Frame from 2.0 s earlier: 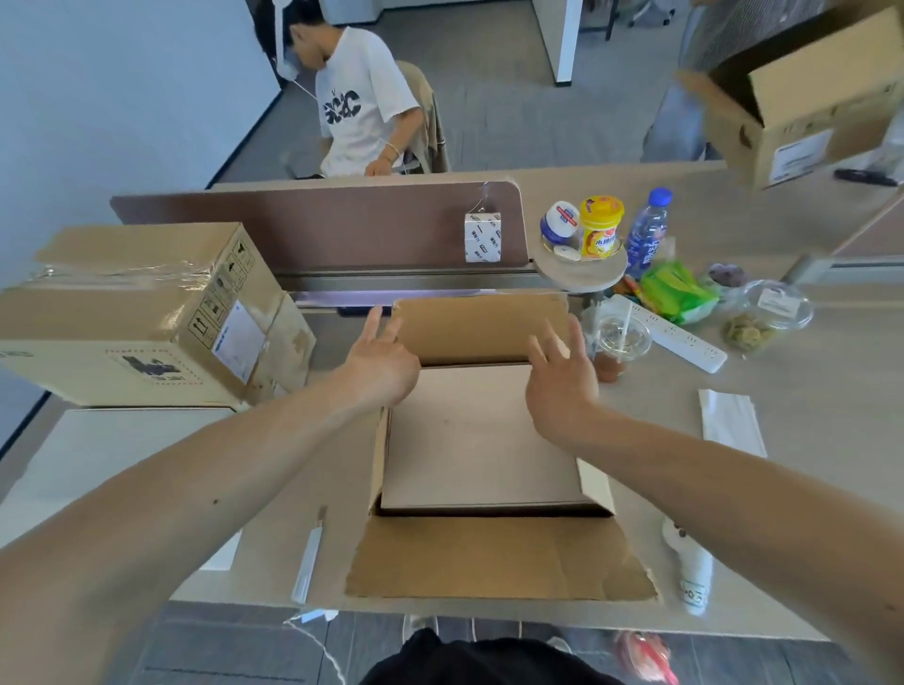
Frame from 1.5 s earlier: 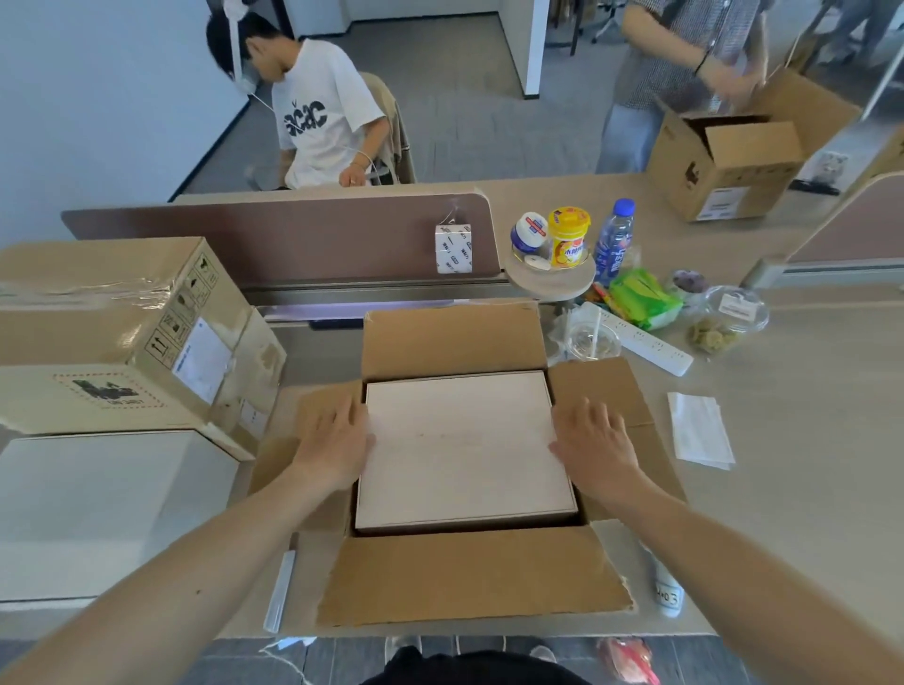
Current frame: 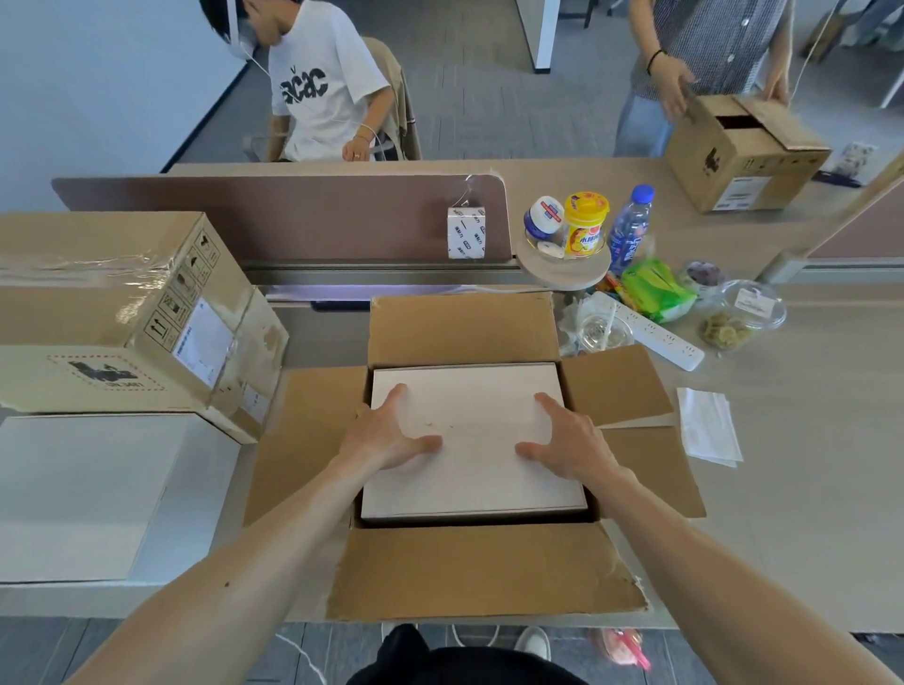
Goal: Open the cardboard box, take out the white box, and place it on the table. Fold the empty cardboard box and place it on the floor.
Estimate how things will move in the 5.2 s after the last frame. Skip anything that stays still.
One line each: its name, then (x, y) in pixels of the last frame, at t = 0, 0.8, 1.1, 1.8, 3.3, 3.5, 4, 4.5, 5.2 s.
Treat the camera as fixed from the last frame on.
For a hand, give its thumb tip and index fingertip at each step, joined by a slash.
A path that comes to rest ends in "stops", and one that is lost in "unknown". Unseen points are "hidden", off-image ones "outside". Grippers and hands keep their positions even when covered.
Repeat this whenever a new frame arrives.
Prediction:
brown cardboard box with loose flaps: (475, 458) (475, 458) (475, 458) (475, 458) (475, 458) (475, 458) (475, 458) (473, 438) (473, 435)
white box: (472, 439) (469, 394) (435, 364) (214, 433) (52, 464) stops
left hand: (446, 438)/(405, 388) (433, 373)/(387, 328) (389, 350)/(326, 299) (64, 445)/outside (67, 381)/(67, 364) (217, 381)/(212, 368) (338, 401)/(293, 363) (314, 376)/(285, 372) (397, 416)/(387, 399)
right hand: (516, 444)/(540, 394) (520, 379)/(553, 340) (497, 348)/(525, 294) (213, 423)/(250, 358) (118, 429)/(129, 425) (271, 412)/(275, 405) (575, 412)/(595, 390) (625, 393)/(635, 393) (557, 437)/(556, 403)

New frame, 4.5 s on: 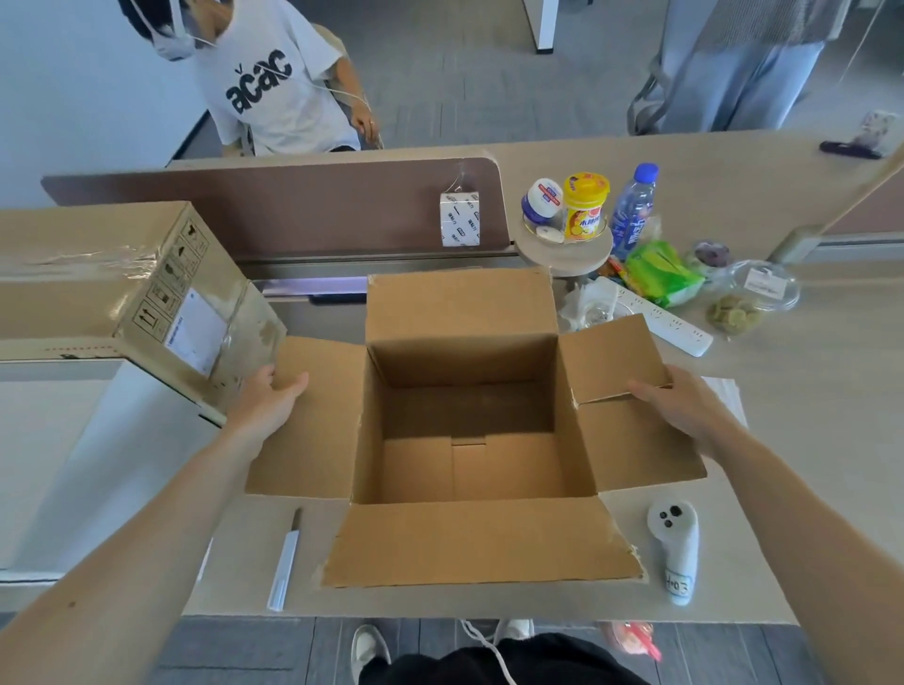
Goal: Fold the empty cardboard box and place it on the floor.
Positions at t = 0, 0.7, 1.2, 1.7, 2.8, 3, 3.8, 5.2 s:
brown cardboard box with loose flaps: (470, 428) (469, 425) (472, 426) (477, 409) (467, 439) (461, 443) (463, 468) (455, 495)
left hand: (307, 369)/(279, 365) (391, 407)/(382, 390) (388, 440)/(382, 432) (318, 401)/(351, 400) (345, 352)/(344, 361) (352, 360)/(352, 368) (357, 389)/(365, 398) (292, 551)/(276, 554)
right hand: (626, 378)/(638, 379) (556, 425)/(555, 390) (570, 454)/(565, 436) (626, 409)/(594, 408) (558, 379)/(571, 357) (543, 385)/(557, 366) (551, 415)/(559, 394) (394, 448)/(405, 406)

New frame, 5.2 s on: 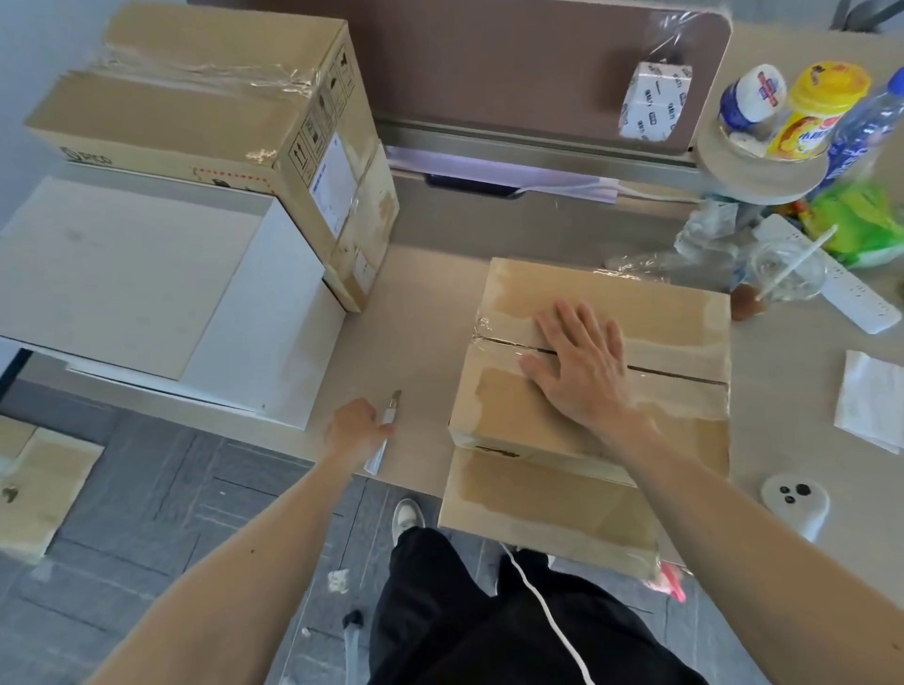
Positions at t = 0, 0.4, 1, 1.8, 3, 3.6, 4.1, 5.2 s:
brown cardboard box with loose flaps: (586, 398) (586, 398) (586, 398) (587, 419) (589, 416) (586, 418) (589, 417) (591, 410)
slim utility knife: (381, 435) (388, 426) (527, 376) (582, 357) (532, 375) (553, 390) (665, 403) (800, 420)
left hand: (391, 427)/(376, 426) (397, 413)/(391, 421) (499, 343)/(487, 331) (498, 388)/(496, 330) (504, 390)/(502, 325) (505, 390)/(502, 324) (496, 386)/(495, 320) (636, 423)/(603, 326)
right hand: (529, 356)/(539, 315) (527, 388)/(541, 341) (527, 338)/(503, 343) (550, 343)/(552, 365) (496, 361)/(525, 369) (527, 356)/(540, 360) (639, 366)/(641, 369) (768, 388)/(754, 388)

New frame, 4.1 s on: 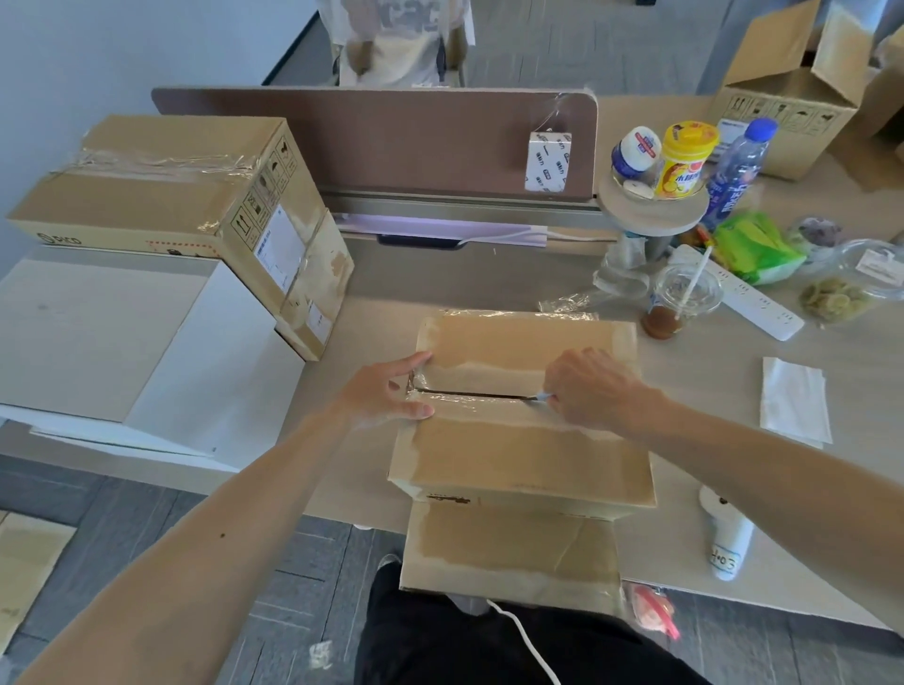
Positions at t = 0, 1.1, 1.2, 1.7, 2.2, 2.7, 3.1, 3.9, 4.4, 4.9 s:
slim utility knife: (544, 400) (639, 406) (650, 405) (677, 410) (684, 411) (681, 420) (676, 417) (680, 421) (674, 432) (679, 451)
left hand: (431, 411)/(429, 352) (555, 432)/(525, 349) (555, 432)/(525, 349) (555, 435)/(524, 351) (599, 408)/(579, 337) (596, 405)/(622, 333) (600, 408)/(629, 335) (602, 412)/(629, 329) (601, 409)/(626, 328) (597, 404)/(624, 329)
right hand: (550, 379)/(555, 383) (664, 389)/(656, 392) (676, 389)/(665, 393) (695, 399)/(695, 413) (693, 424)/(694, 440) (686, 433)/(689, 450) (683, 428)/(682, 445) (685, 436)/(712, 448) (678, 446)/(706, 458) (691, 468)/(719, 482)

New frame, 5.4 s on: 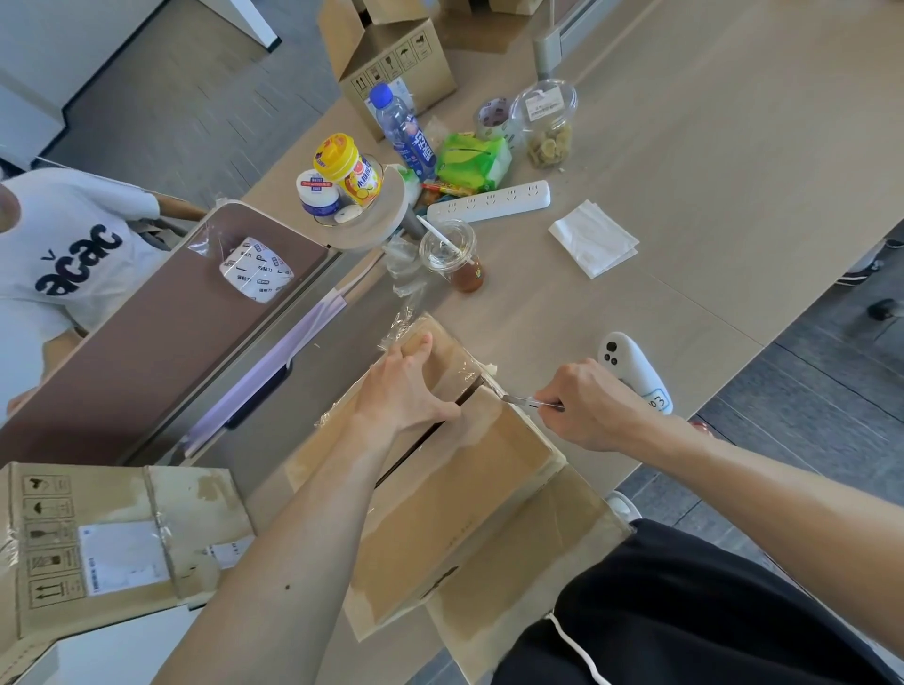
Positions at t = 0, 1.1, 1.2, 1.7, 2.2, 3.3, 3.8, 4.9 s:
slim utility knife: (538, 404) (361, 453) (335, 475) (256, 567) (269, 583) (286, 558) (284, 567) (299, 606)
left hand: (457, 411)/(424, 332) (365, 450)/(389, 457) (344, 467)/(369, 474) (259, 527)/(279, 540) (286, 559)/(303, 565) (299, 552)/(307, 564) (304, 560)/(301, 583) (312, 585)/(322, 606)
right hand: (562, 405)/(577, 404) (378, 441)/(392, 481) (351, 453)/(366, 498) (330, 498)/(327, 475) (363, 520)/(363, 468) stops

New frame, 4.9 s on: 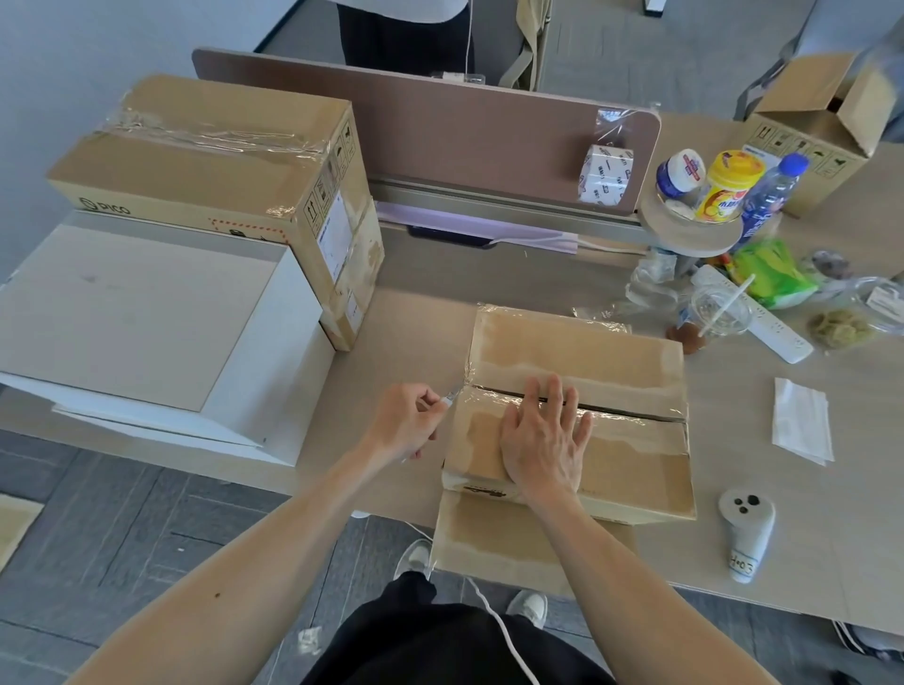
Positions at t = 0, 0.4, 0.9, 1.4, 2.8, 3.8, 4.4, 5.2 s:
brown cardboard box with loose flaps: (568, 424) (568, 424) (569, 425) (572, 423) (562, 437) (554, 443) (557, 441) (586, 447)
slim utility knife: (441, 407) (442, 418) (432, 438) (384, 439) (384, 456) stops
left hand: (441, 401)/(433, 421) (446, 414)/(441, 436) (435, 435)/(430, 455) (390, 423)/(396, 432) (533, 381)/(557, 337) (528, 395)/(555, 348) (531, 393)/(559, 344) (536, 399)/(567, 327)
right hand: (518, 406)/(536, 381) (518, 404)/(535, 381) (518, 404)/(536, 380) (518, 402)/(536, 380) (537, 427)/(564, 397) (544, 440)/(592, 404) (610, 459)/(648, 422) (694, 567)/(689, 502)

